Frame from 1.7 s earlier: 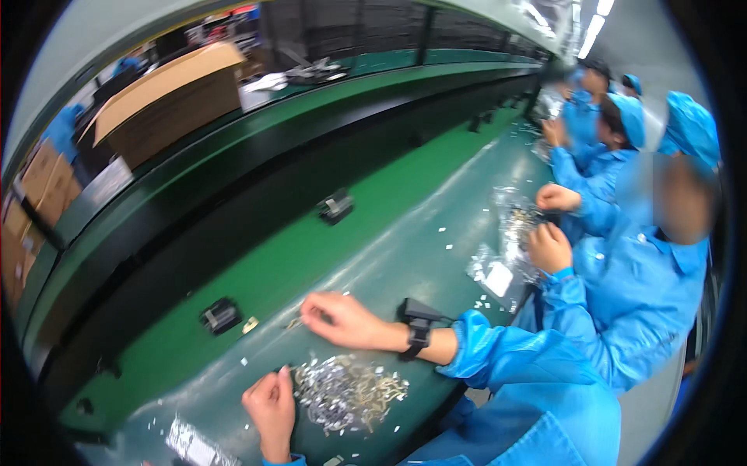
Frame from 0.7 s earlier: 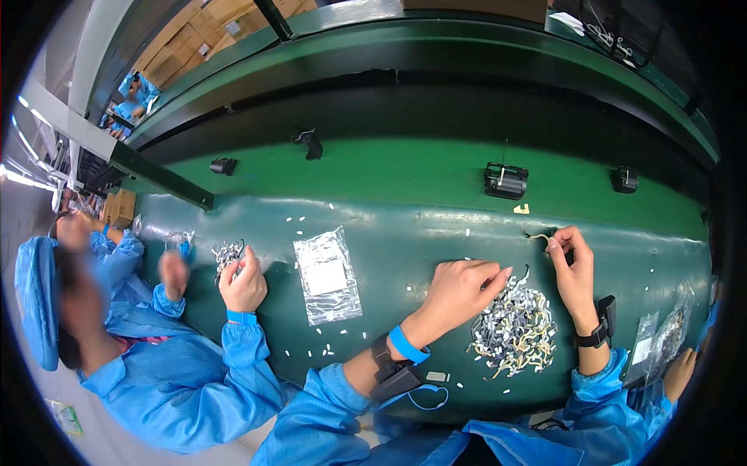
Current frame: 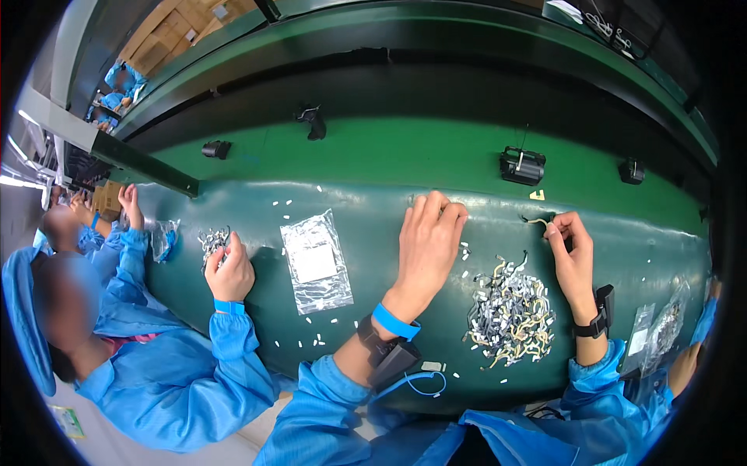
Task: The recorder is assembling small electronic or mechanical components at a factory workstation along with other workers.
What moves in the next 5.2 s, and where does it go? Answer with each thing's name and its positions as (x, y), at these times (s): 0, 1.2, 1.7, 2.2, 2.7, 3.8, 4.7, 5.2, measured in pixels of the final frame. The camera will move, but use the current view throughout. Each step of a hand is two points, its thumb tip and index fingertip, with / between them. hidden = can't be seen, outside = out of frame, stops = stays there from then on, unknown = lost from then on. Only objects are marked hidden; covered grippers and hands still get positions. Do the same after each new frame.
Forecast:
clear zip bag with white label: (315, 262) (315, 262) (315, 262) (315, 262) (315, 262) (315, 262) (315, 262) (311, 219)
left hand: (461, 219)/(459, 215) (460, 206)/(458, 200) (470, 216)/(469, 211) (470, 219)/(470, 217) (471, 222)/(472, 219) (398, 195)/(362, 143) (389, 183)/(350, 161) (362, 194)/(315, 171)

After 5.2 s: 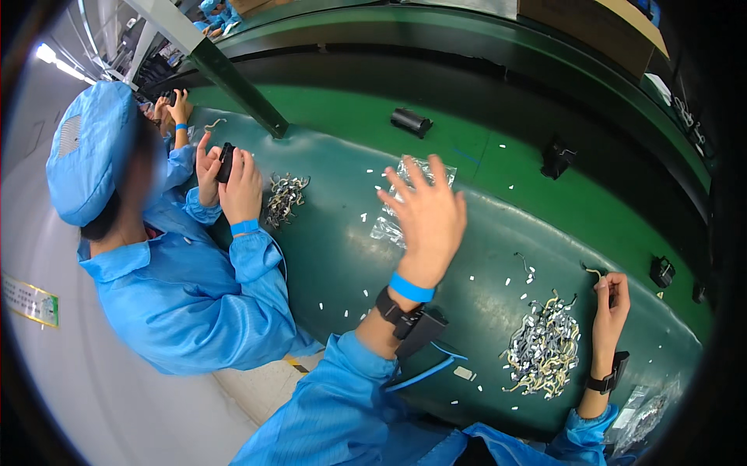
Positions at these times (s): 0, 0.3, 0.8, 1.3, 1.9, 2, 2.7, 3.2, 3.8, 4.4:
clear zip bag with white label: (409, 200) (388, 207) (349, 215) (397, 210) (471, 248) (478, 239) (467, 262) (377, 188) (397, 264) (394, 256)
left hand: (459, 196)/(427, 160) (401, 201)/(381, 193) (346, 214)/(331, 201) (410, 223)/(407, 176) (481, 245)/(475, 232) (491, 228)/(484, 216) (464, 250)/(469, 250) (393, 187)/(390, 178) (394, 221)/(378, 173) (444, 279)/(432, 233)

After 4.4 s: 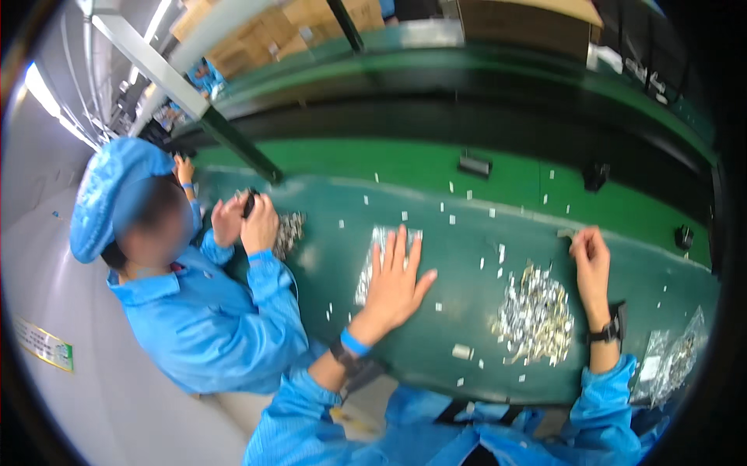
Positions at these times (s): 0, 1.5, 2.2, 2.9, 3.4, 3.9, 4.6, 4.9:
clear zip bag with white label: (385, 263) (470, 189) (458, 191) (445, 188) (440, 194) (439, 199) stops
left hand: (433, 275)/(414, 237) (476, 236)/(464, 225) (466, 229)/(448, 211) (442, 227)/(462, 189) (428, 241)/(458, 191) (437, 246)/(463, 192) (433, 257)/(475, 201) (432, 245)/(468, 195)

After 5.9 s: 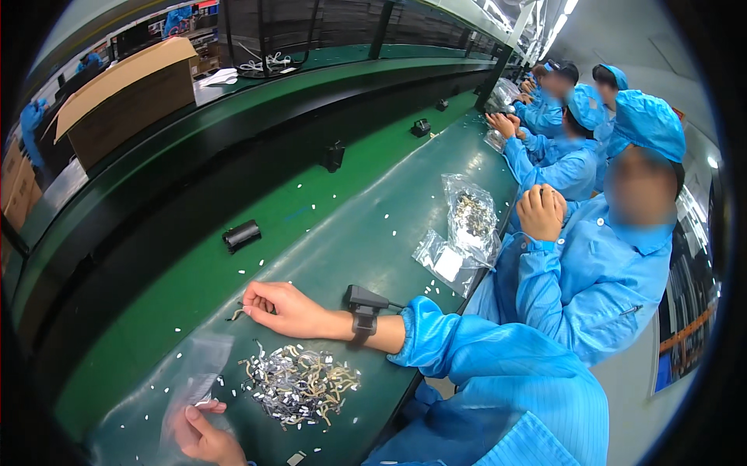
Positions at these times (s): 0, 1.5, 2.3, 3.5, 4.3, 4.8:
clear zip bag with white label: (195, 390) (143, 386) (142, 373) (155, 369) stops
short yellow and black wire: (237, 313) (236, 314) (236, 317) (250, 304) stops
left hand: (188, 407)/(197, 397) (166, 399)/(181, 388) (179, 390)/(186, 374) (185, 391)/(156, 364) (191, 397)/(150, 371) (194, 396)/(150, 373)
right hand: (248, 310)/(250, 307) (248, 312)/(251, 307) (247, 312)/(250, 309) (262, 297)/(266, 297) stops

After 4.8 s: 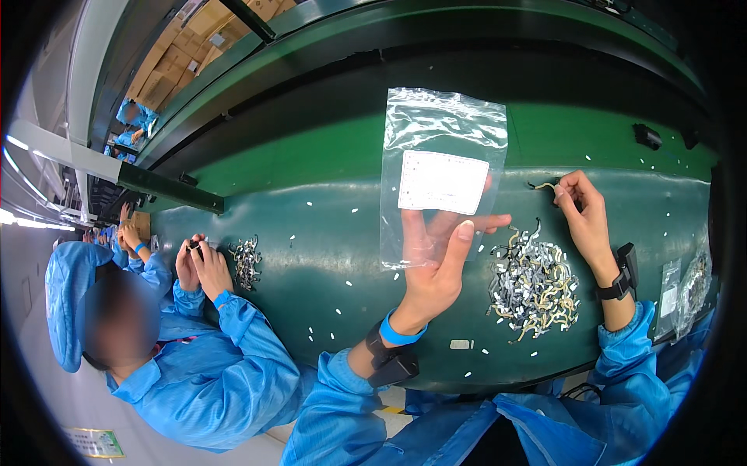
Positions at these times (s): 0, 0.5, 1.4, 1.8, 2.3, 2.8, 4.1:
left hand: (465, 224)/(434, 173) (464, 225)/(433, 173) (465, 228)/(436, 174) (465, 226)/(440, 176) (467, 226)/(446, 182) stops

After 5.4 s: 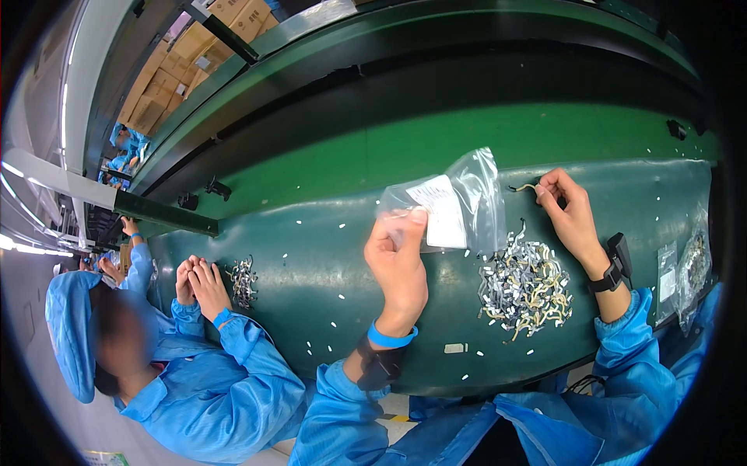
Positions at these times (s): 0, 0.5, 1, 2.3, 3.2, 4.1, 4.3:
clear zip bag with white label: (444, 210) (409, 184) (354, 281) stops
left hand: (417, 214)/(420, 218) (379, 207)/(365, 182) (340, 286)/(304, 255) (389, 282)/(359, 256) (396, 278)/(364, 254) (407, 295)/(394, 264) (406, 298)/(394, 266)

